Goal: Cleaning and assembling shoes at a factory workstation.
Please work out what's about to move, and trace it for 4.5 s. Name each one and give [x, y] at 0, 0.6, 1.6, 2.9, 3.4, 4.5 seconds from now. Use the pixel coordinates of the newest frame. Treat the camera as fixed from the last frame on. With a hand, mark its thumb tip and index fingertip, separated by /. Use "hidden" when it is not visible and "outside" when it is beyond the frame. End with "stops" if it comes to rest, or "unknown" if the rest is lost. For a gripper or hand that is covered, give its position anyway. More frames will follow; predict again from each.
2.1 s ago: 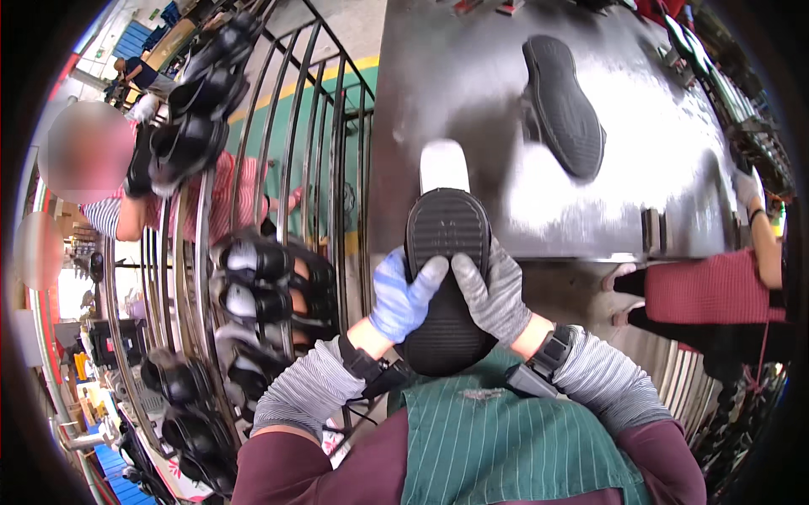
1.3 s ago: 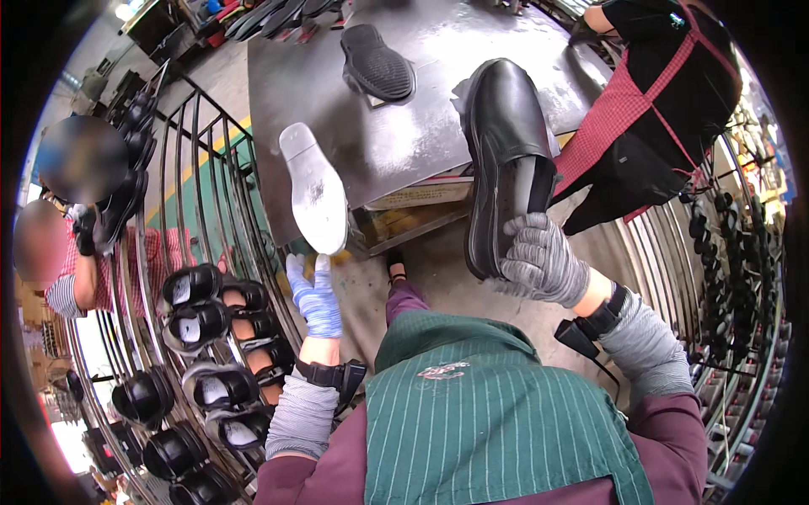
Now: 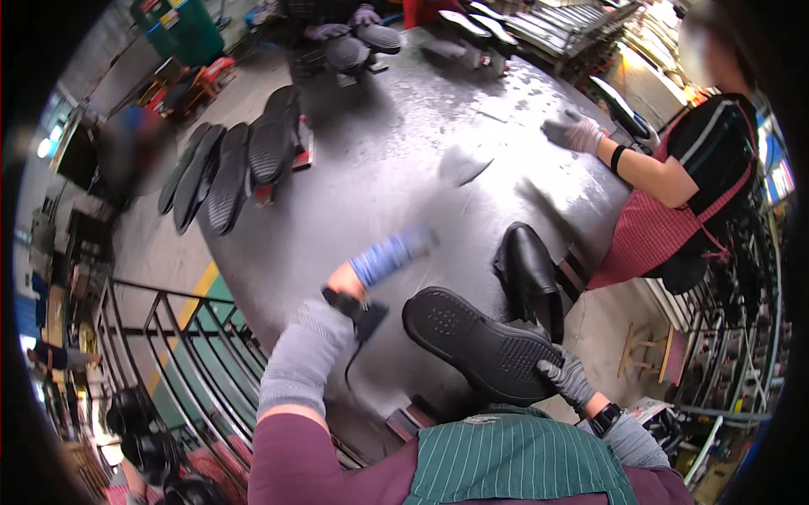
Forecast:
black leather shoe: [528, 275] [528, 275] [528, 275] [528, 275] [578, 322] [377, 455]
black leather shoe: [480, 343] [393, 436] [432, 488] [497, 312] [548, 344] [415, 446]
silver metal shoe last: hidden hidden hidden [387, 443] [505, 302] [563, 222]
left hand: [419, 260]/[432, 246] [317, 363]/[321, 357] [382, 423]/[387, 406] [388, 452]/[360, 421] [491, 338]/[474, 301] [432, 463]/[408, 459]
right hand: [536, 364]/[536, 348] [455, 438]/[440, 416] [386, 420]/[378, 404] [523, 356]/[536, 329] [569, 401]/[580, 380] [528, 352]/[511, 331]

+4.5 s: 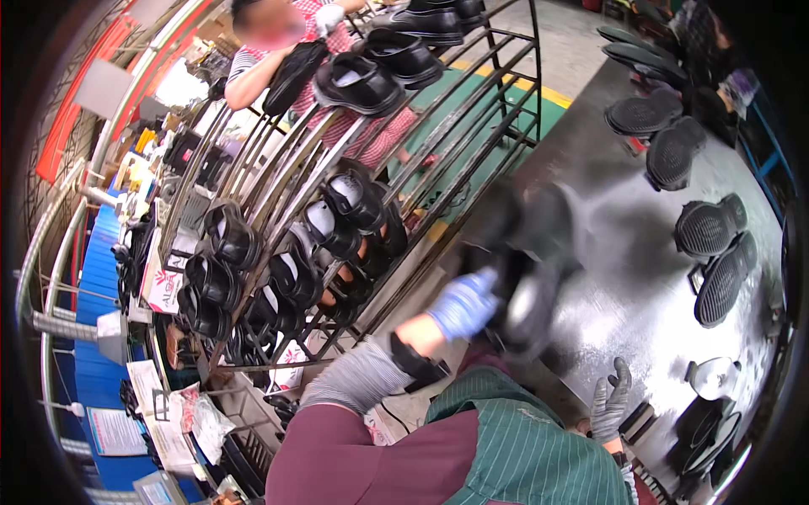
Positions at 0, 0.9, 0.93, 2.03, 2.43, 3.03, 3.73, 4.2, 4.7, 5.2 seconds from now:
black leather shoe: [710, 225] [710, 225] [709, 227] [537, 240] [540, 251] [496, 297] [516, 435] [648, 362] stops
black leather shoe: [724, 278] [724, 278] [722, 279] [658, 299] [658, 303] [658, 303] [658, 303] [652, 294] [626, 328] [619, 300]
silver metal shoe last: hidden hidden hidden hidden hidden hidden [499, 302] [537, 240] [690, 264] [745, 286]
left hand: [498, 297]/[499, 272] [676, 232]/[669, 223] [689, 234]/[680, 231] [504, 267]/[514, 275] [498, 284]/[507, 281] [546, 209]/[558, 224] [460, 340]/[461, 298] [513, 261]/[511, 248] [674, 249]/[672, 243] [622, 231]/[627, 234]
right hand: [603, 381]/[620, 360] [708, 307]/[717, 304] [711, 303]/[712, 302] [618, 334]/[611, 327] [549, 328]/[550, 317] [534, 223]/[539, 213] [518, 438]/[522, 445] [637, 332]/[644, 330] [597, 377]/[607, 369] [626, 361]/[613, 368]

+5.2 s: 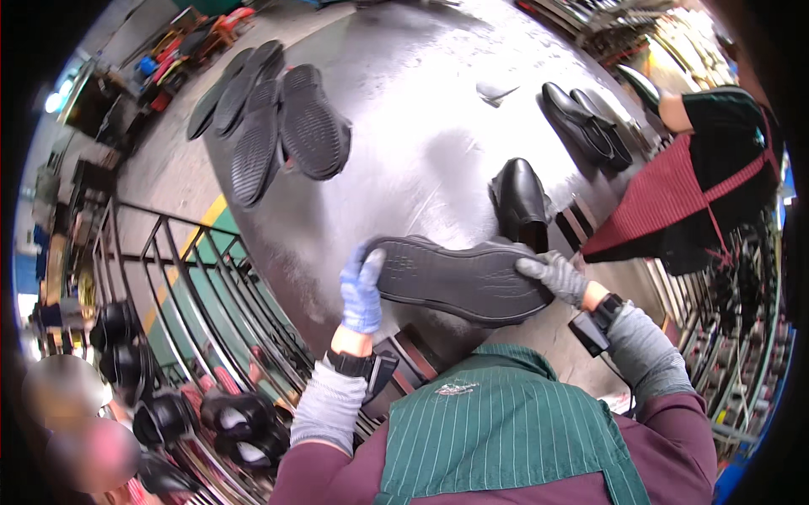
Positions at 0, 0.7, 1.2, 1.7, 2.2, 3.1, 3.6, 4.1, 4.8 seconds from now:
black leather shoe: [521, 205] [521, 205] [521, 205] [521, 205] [521, 205] [521, 205] [505, 220] [309, 403] hidden
black leather shoe: [455, 280] [399, 389] [406, 395] [458, 460] [479, 292] [499, 241] [463, 247] [332, 437] hidden
silver metal shoe last: hidden hidden hidden [387, 392] [394, 392] [493, 111] [501, 88] [508, 65] [508, 65]
left hand: [378, 251]/[382, 238] [350, 309]/[347, 304] [342, 312]/[351, 299] [434, 453]/[412, 420] [428, 423]/[414, 406] [459, 134]/[456, 127] [502, 276]/[492, 261] [319, 394]/[319, 392] [247, 219]/[242, 216]
right hand: [519, 270]/[518, 274] [441, 396]/[424, 373] [346, 323]/[339, 310] [436, 421]/[413, 402] [499, 331]/[508, 318] [502, 310]/[514, 302] [532, 290]/[534, 257] [515, 273]/[498, 244] [389, 177]/[391, 189]

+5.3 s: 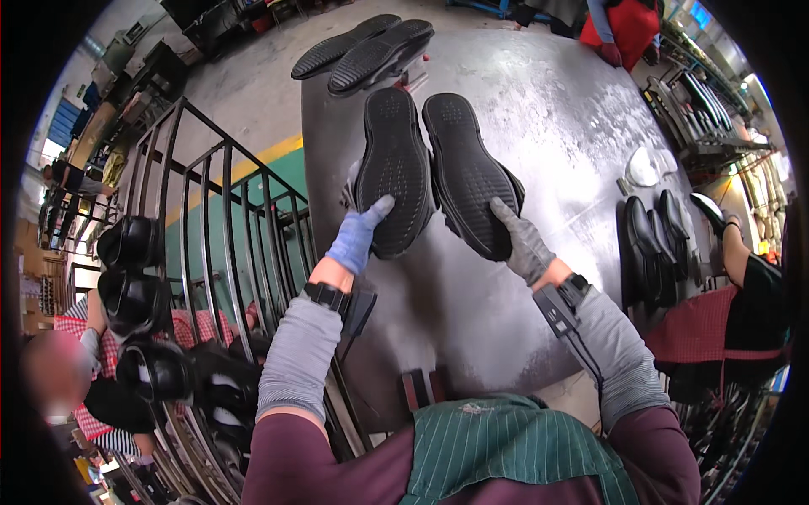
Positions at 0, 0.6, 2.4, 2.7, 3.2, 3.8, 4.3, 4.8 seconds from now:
black leather shoe: [393, 170] [413, 401] [435, 451] [439, 434] [439, 434] [439, 434] [443, 453] [450, 443]
black leather shoe: [471, 174] [521, 299] [527, 304] stops
wooden shoehorn stick: hidden hidden hidden hidden hidden outside [434, 320] hidden
left hand: [389, 201]/[390, 198] [426, 455]/[422, 425] [409, 440]/[400, 413] [342, 431]/[345, 424] [417, 410]/[420, 410] outside/[450, 493] [432, 431]/[446, 413] [420, 392]/[417, 363]
right hand: [496, 200]/[475, 208] [540, 339]/[518, 338] [442, 438]/[451, 405] [547, 434]/[551, 423] [595, 442]/[598, 437] outside/[455, 483] [428, 215]/[421, 212] [396, 305]/[392, 310]

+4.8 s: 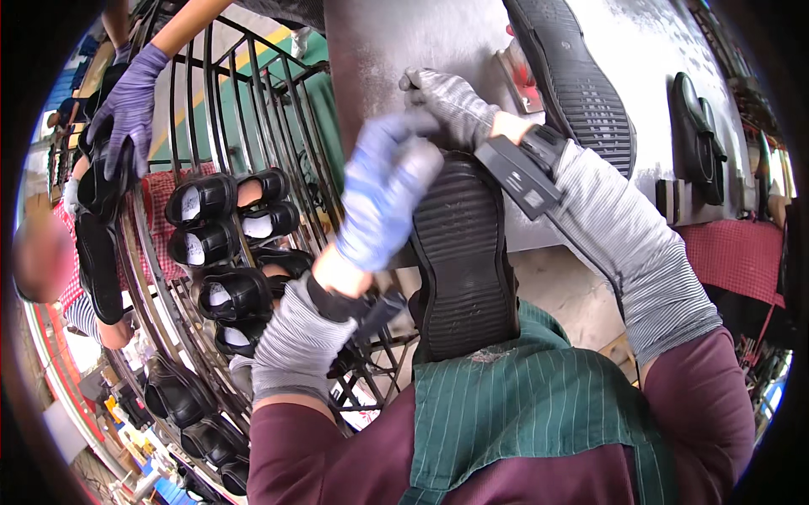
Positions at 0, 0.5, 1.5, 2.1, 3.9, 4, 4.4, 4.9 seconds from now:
black leather shoe: [463, 259] [460, 260] [519, 289] [498, 293] [485, 292] [486, 291] [490, 288] [479, 285]
left hand: [418, 152]/[416, 125] [487, 145]/[417, 78] [563, 171]/[542, 116] [533, 185]/[512, 169] [482, 187]/[476, 176] [486, 184]/[477, 173] [510, 187]/[497, 167] [489, 176]/[473, 158]
right hand: [395, 77]/[391, 86] [409, 100]/[411, 87] [538, 89]/[526, 92] [497, 96]/[484, 104] [463, 92]/[454, 110] [458, 83]/[458, 99] [526, 96]/[517, 110] [524, 106]/[516, 127]

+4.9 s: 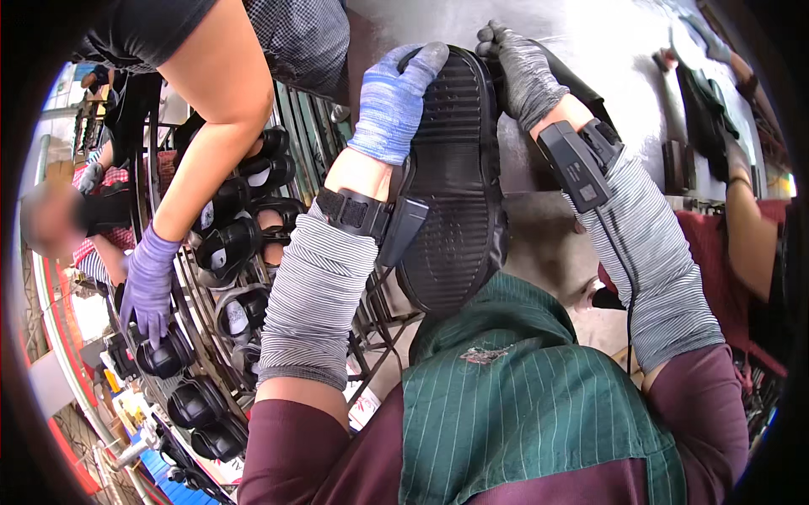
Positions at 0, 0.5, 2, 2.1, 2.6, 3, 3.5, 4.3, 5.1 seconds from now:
black leather shoe: [451, 183] [494, 331] [623, 118] [624, 120] [631, 127] [631, 127] [610, 138] [491, 72] [305, 48]
black leather shoe: [579, 91] [579, 91] [579, 91] [579, 91] [579, 91] [579, 91] [579, 91] [398, 54] hidden
silver metal shoe last: hidden [473, 180] [473, 180] [473, 180] [427, 173] [417, 64] outside hidden hidden
wooden shoehorn stick: hidden [588, 262] hidden hidden hidden [674, 113] [656, 108] stops
left hand: [439, 49]/[436, 52] [533, 312]/[534, 292] [627, 181]/[632, 156] [625, 185]/[633, 158] [403, 240]/[408, 229] [390, 129]/[389, 132] [549, 12]/[543, 1] [460, 144]/[450, 122] [281, 77]/[291, 64]
right hand: [486, 22]/[479, 36] [712, 195]/[688, 195] [596, 501]/[600, 497] [600, 499]/[604, 495] [736, 256]/[739, 248] [664, 158]/[667, 140] [615, 205]/[631, 184] [578, 90]/[564, 44] [546, 57]/[542, 33]

